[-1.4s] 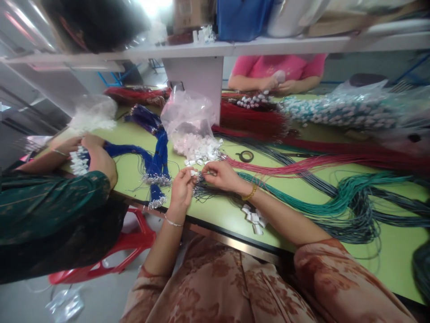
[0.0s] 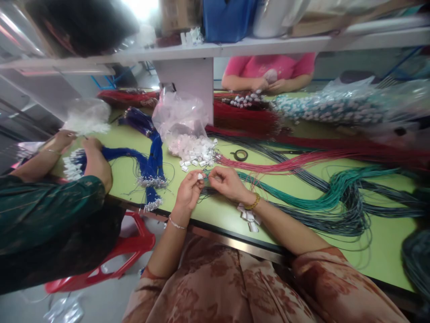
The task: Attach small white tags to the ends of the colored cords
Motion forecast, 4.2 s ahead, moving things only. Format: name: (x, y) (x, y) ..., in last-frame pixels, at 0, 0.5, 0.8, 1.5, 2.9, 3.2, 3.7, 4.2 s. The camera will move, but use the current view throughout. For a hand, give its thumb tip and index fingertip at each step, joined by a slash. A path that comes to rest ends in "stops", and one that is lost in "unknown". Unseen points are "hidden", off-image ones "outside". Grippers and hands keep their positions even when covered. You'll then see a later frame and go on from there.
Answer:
small white plastic tag: (200, 177) (206, 179) (208, 186) (202, 180) (216, 175) stops
left hand: (200, 173)/(200, 173) (207, 175)/(206, 175) (209, 182)/(209, 182) (202, 177)/(202, 175) (217, 170)/(216, 169) stops
right hand: (210, 179)/(212, 182) (211, 182)/(212, 186) (212, 186)/(214, 189) (214, 168)/(215, 170) (220, 173)/(222, 178) (225, 152)/(225, 153) (223, 158)/(224, 162) (223, 172)/(226, 176)

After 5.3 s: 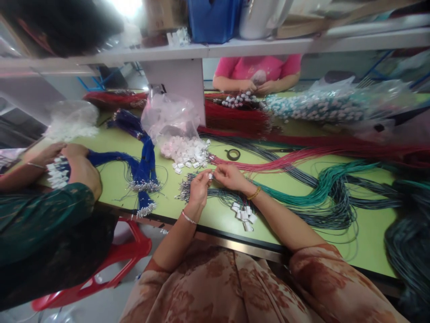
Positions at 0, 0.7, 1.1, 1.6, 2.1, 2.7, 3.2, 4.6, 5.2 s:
small white plastic tag: hidden hidden hidden (175, 166) (169, 170) (188, 177) (198, 180) (200, 181) (197, 179)
left hand: (211, 173)/(211, 171) (241, 202)/(244, 197) (217, 190)/(221, 189) (177, 177)/(180, 176) (169, 169)/(168, 168) (187, 175)/(187, 173) (198, 178)/(197, 174) (200, 181)/(200, 178) (196, 176)/(197, 174)
right hand: (214, 175)/(219, 179) (215, 174)/(218, 178) (211, 190)/(213, 190) (207, 188)/(210, 189) (211, 185)/(211, 186) (196, 177)/(202, 180) (200, 180)/(206, 184) (210, 162)/(215, 164) (207, 177)/(210, 180)

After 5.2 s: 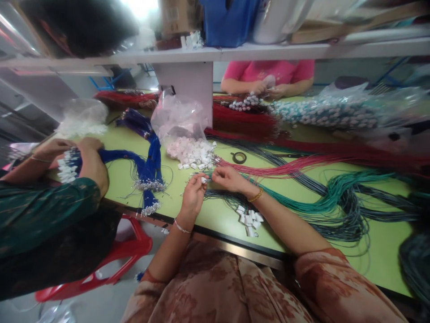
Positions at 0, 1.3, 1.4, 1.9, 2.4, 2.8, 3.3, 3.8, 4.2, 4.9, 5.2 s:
small white plastic tag: (204, 180) (212, 178) (212, 178) (213, 178) (215, 180) (218, 184) hidden hidden hidden hidden hidden
small white plastic tag: hidden hidden hidden hidden hidden hidden hidden (193, 167) (181, 167) (202, 178) (202, 177)
left hand: (202, 177)/(203, 176) (213, 177)/(212, 173) (213, 176)/(213, 173) (212, 174)/(212, 172) (216, 177)/(216, 174) (225, 187)/(225, 182) (208, 177)/(214, 174) (192, 169)/(193, 167) (181, 165)/(180, 163) (202, 175)/(202, 175) (202, 175)/(201, 175)
right hand: (213, 179)/(216, 182) (229, 160)/(229, 162) (225, 161)/(225, 164) (221, 179)/(224, 181) (220, 181)/(223, 183) (221, 176)/(223, 180) (213, 190)/(213, 192) (218, 184)/(218, 186) (197, 177)/(200, 179) (212, 180)/(213, 182) (213, 181)/(214, 183)

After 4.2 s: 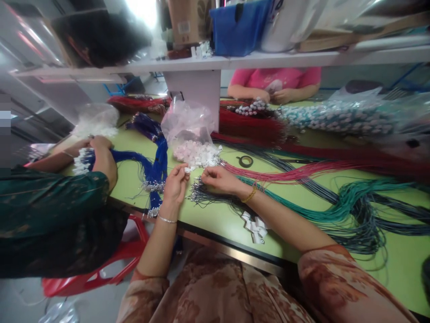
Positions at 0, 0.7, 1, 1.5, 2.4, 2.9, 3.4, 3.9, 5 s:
small white plastic tag: (187, 170) (208, 181) (208, 181) (213, 183) (209, 187) (210, 189) (207, 185) (209, 183) (220, 183)
left hand: (187, 168)/(186, 166) (208, 179)/(207, 178) (208, 178)/(206, 179) (213, 180)/(211, 182) (211, 184)/(210, 184) (212, 187)/(211, 185) (206, 182)/(207, 180) (208, 181)/(209, 179) (221, 179)/(222, 178)
right hand: (203, 181)/(206, 183) (218, 184)/(219, 185) (219, 185)/(220, 187) (219, 187)/(220, 189) (224, 173)/(223, 175) (219, 167)/(218, 166) (210, 179)/(212, 178) (221, 186)/(222, 191) (233, 166)/(233, 168)

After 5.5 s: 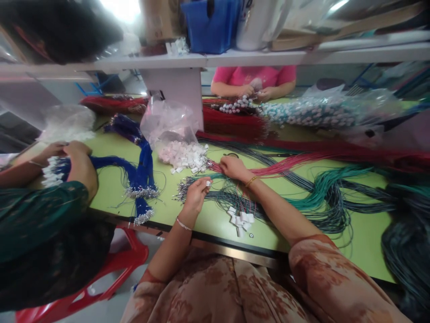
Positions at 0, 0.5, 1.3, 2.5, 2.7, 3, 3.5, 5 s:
small white plastic tag: hidden hidden hidden hidden hidden hidden (172, 163) (191, 184)
left hand: (209, 180)/(210, 179) (208, 180)/(209, 179) (205, 177)/(205, 177) (262, 244)/(272, 239) (213, 181)/(218, 181) (194, 170)/(197, 171) (177, 167)/(175, 162) (189, 182)/(191, 179)
right hand: (222, 165)/(223, 167) (225, 162)/(227, 161) (214, 179)/(218, 183) (208, 193)/(209, 193) (209, 193)/(209, 195) (208, 194)/(208, 194) (208, 191)/(208, 194) (198, 186)/(205, 190)

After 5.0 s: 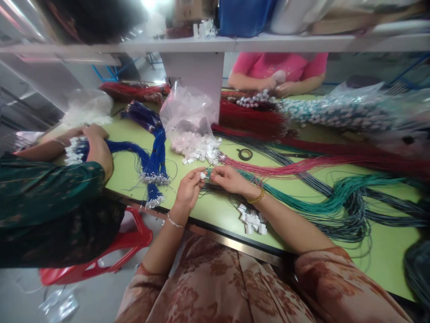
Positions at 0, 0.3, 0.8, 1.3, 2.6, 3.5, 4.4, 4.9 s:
small white plastic tag: (203, 175) (209, 178) (207, 184) (207, 182) hidden (216, 175) (217, 174) (221, 177)
left hand: (202, 173)/(204, 170) (210, 175)/(209, 171) (209, 182)/(209, 179) (207, 178)/(208, 176) unknown
right hand: (211, 177)/(217, 182) (212, 180)/(217, 185) (219, 172)/(219, 173) (214, 168)/(213, 170) (216, 176)/(220, 182) (235, 158)/(236, 159) (225, 173)/(228, 177) (226, 177)/(229, 181)

